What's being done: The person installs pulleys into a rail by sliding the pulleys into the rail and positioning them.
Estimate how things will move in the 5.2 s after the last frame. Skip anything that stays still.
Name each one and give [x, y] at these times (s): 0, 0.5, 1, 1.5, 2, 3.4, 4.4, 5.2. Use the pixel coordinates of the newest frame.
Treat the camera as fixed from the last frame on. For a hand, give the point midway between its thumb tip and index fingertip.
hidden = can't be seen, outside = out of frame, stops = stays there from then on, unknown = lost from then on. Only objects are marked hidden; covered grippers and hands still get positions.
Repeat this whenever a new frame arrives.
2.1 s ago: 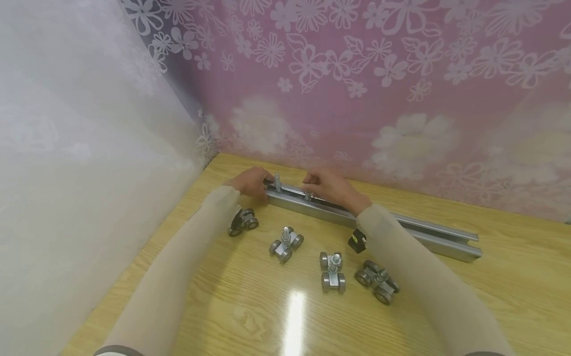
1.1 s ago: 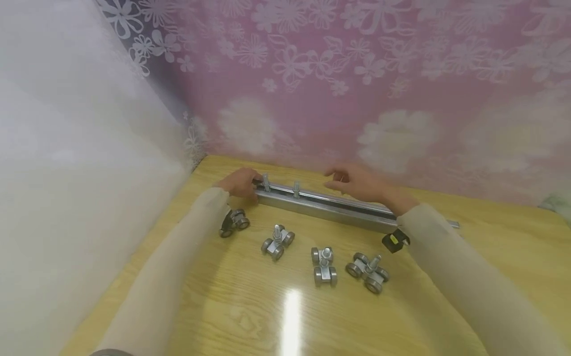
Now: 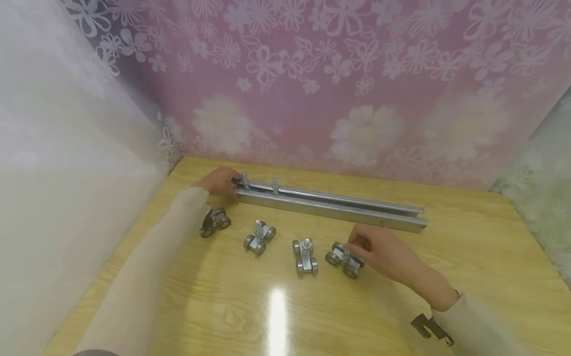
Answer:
four-wheel metal pulley: [344, 259] [345, 260] [345, 261] [344, 260] [347, 259] [448, 226] [432, 222] [382, 208]
right hand: [353, 248] [353, 249] [352, 250] [350, 248] [356, 247] [463, 211] [440, 206] [386, 200]

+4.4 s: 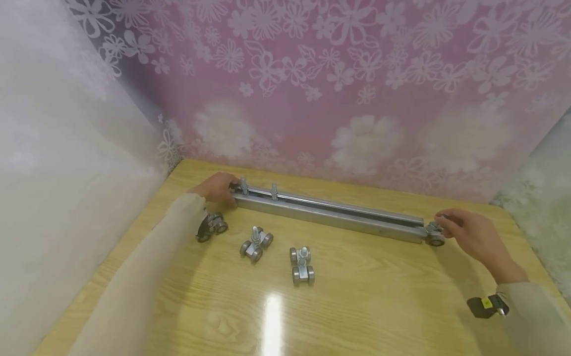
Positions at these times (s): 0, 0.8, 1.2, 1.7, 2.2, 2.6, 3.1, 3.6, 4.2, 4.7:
four-wheel metal pulley: [432, 232] [381, 217] [360, 213] [333, 207] [319, 204] [317, 203] [316, 202] [304, 200] stops
right hand: [440, 217] [386, 209] [363, 207] [336, 204] [319, 201] [319, 200] [318, 198] [305, 196] [308, 194] [317, 231]

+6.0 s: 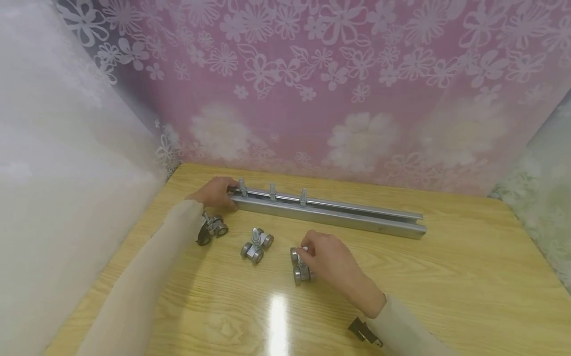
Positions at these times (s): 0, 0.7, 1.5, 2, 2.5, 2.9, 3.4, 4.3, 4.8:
four-wheel metal pulley: [302, 265] [302, 265] [304, 265] [340, 251] [403, 235] [451, 228] [445, 231] [438, 234] [429, 230]
right hand: [306, 251] [305, 252] [311, 252] [351, 238] [420, 216] [469, 210] [462, 213] [453, 218] [440, 215]

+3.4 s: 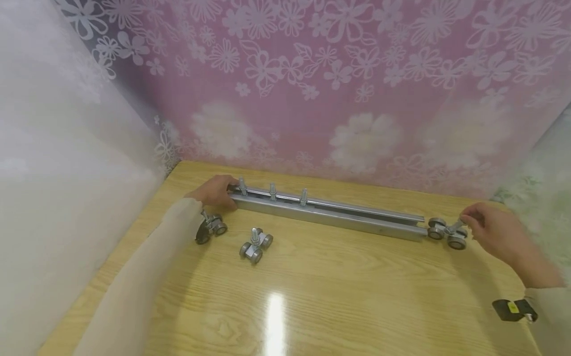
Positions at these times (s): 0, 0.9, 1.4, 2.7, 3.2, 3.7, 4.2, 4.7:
four-wheel metal pulley: [447, 233] [439, 236] [430, 233] [379, 215] [352, 209] [338, 206] stops
right hand: [464, 216] [455, 221] [442, 217] [385, 207] [357, 202] [342, 199] stops

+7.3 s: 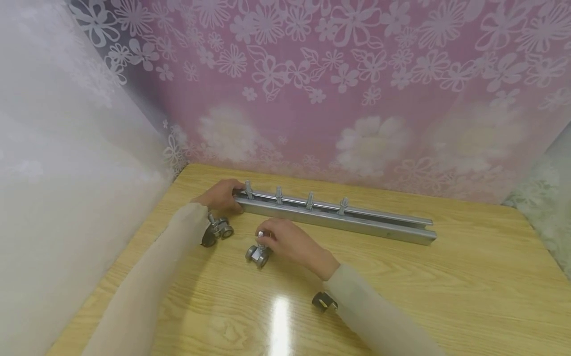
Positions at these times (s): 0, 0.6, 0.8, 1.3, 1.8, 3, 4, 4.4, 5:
four-wheel metal pulley: [260, 250] [286, 247] [312, 241] [404, 245] [468, 254] [454, 238] [447, 237] [444, 238] [424, 227]
right hand: [263, 237] [293, 234] [322, 229] [419, 229] [489, 238] [472, 221] [461, 220] [456, 219] [432, 214]

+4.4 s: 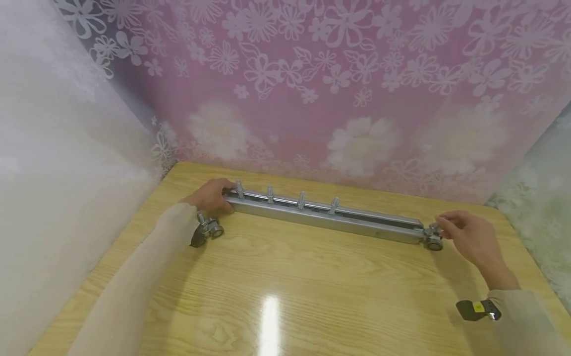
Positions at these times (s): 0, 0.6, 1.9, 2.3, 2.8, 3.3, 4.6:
four-wheel metal pulley: [431, 236] [412, 226] [363, 214] stops
left hand: [240, 198] [241, 198] [241, 198] [241, 197] [242, 198] [241, 198] [228, 197]
right hand: [442, 218] [420, 214] [368, 208] [384, 211] [399, 223] [409, 227] [413, 225]

